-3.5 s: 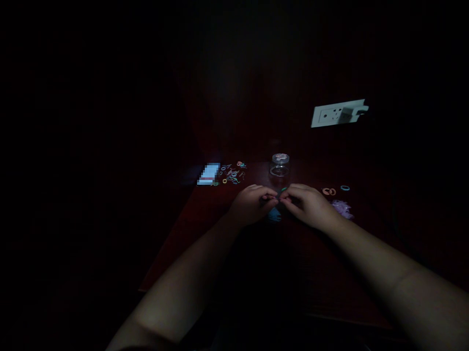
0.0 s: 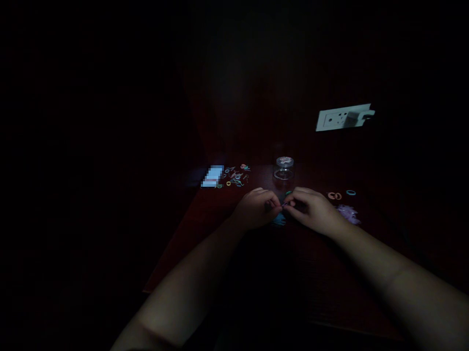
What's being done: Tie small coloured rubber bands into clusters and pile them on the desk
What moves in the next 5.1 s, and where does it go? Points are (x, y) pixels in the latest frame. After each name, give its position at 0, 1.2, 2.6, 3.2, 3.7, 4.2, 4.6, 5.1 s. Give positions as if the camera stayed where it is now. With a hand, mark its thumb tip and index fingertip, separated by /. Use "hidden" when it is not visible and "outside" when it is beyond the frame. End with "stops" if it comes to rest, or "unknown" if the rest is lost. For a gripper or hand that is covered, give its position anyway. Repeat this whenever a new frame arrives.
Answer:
small purple rubber band: (282, 205) (283, 204) (283, 203) (283, 203) (282, 204) (295, 202) (308, 208) (308, 208)
right hand: (286, 206)/(286, 206) (286, 204)/(286, 208) (287, 205)/(286, 208) (287, 205)/(286, 209) (286, 205)/(285, 209) (298, 201)/(297, 205) (311, 208)/(312, 213) (309, 211)/(311, 216)

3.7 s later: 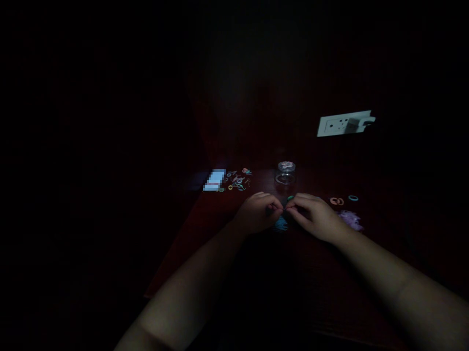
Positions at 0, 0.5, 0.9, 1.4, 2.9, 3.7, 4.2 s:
small purple rubber band: (284, 209) (297, 207) (310, 213) (311, 213) hidden hidden hidden
left hand: (281, 211)/(281, 211) (280, 211)/(279, 211) (279, 211)/(277, 211) (279, 211)/(278, 211) (276, 211)/(275, 213) (237, 194)/(239, 187) (241, 194)/(240, 188)
right hand: (289, 210)/(287, 213) (300, 206)/(299, 210) (313, 213)/(314, 218) (311, 216)/(313, 221) (354, 202)/(354, 211) (346, 194)/(348, 204) (345, 193)/(348, 203)

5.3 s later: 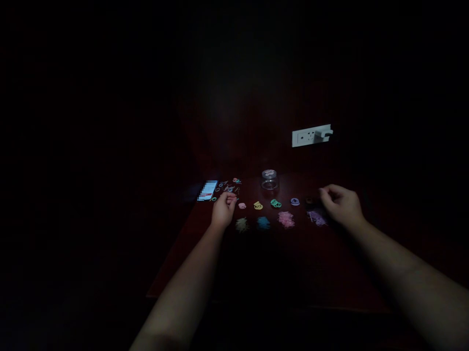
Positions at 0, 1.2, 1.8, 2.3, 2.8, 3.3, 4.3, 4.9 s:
small blue rubber band: (237, 199) (275, 209) (275, 211) (273, 213) (273, 211) (272, 216) stops
left hand: (235, 198)/(235, 196) (270, 212)/(272, 206) (271, 213)/(272, 211) (269, 213)/(269, 212) (269, 213)/(269, 211) (268, 219)/(269, 213) (270, 219)/(273, 219) (268, 219)/(273, 220)
right hand: (318, 192)/(320, 199) (281, 212)/(277, 212) (279, 214)/(275, 215) (280, 215)/(275, 215) (278, 215)/(273, 216) (277, 217)/(272, 219) (279, 219)/(274, 222) (278, 221)/(271, 225)

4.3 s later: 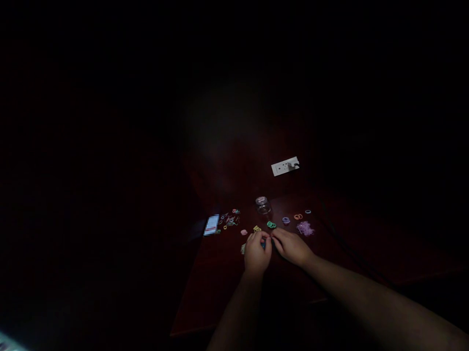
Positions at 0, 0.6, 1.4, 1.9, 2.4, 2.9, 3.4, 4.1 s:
small blue rubber band: (271, 237) (270, 237) (258, 224) (260, 232) (261, 233) (256, 234) (259, 238) hidden
left hand: (267, 239)/(269, 239) (265, 240)/(269, 239) (255, 230)/(257, 228) (257, 233)/(259, 232) (259, 235)/(259, 235) (255, 236)/(255, 235) (258, 241)/(259, 240) (230, 233)/(232, 227)
right hand: (274, 238)/(271, 241) (272, 239)/(269, 244) (259, 225)/(256, 230) (263, 232)/(262, 236) (265, 233)/(265, 238) (269, 228)/(271, 232) stops

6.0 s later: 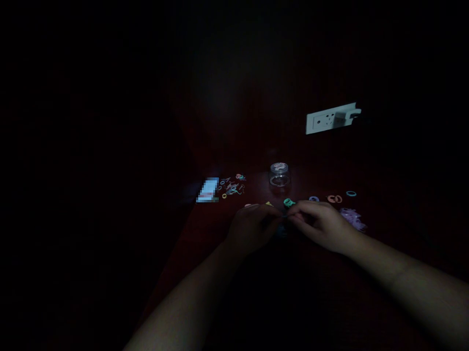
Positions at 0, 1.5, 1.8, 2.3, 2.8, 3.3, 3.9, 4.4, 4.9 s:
left hand: (280, 219)/(281, 216) (281, 222)/(281, 219) (281, 222)/(280, 221) (282, 224)/(280, 221) (284, 225)/(282, 224) (283, 225)/(284, 221) (281, 224)/(280, 223) stops

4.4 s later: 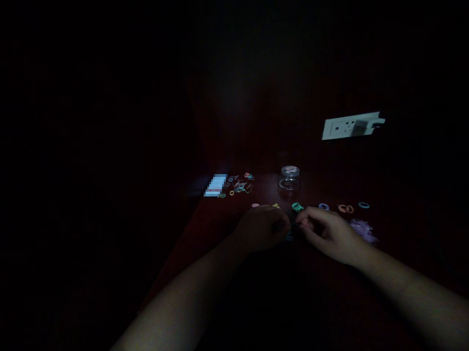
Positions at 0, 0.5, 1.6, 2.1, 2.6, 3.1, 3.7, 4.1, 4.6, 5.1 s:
small thin rubber band: (293, 223) (293, 226) (282, 222) (283, 222) hidden hidden hidden hidden hidden hidden
left hand: (287, 228)/(289, 227) (288, 229)/(288, 229) (278, 230)/(280, 230) (279, 229)/(283, 228) (273, 229)/(283, 227) (236, 203)/(235, 196) (240, 195)/(237, 186) (236, 194)/(236, 188) stops

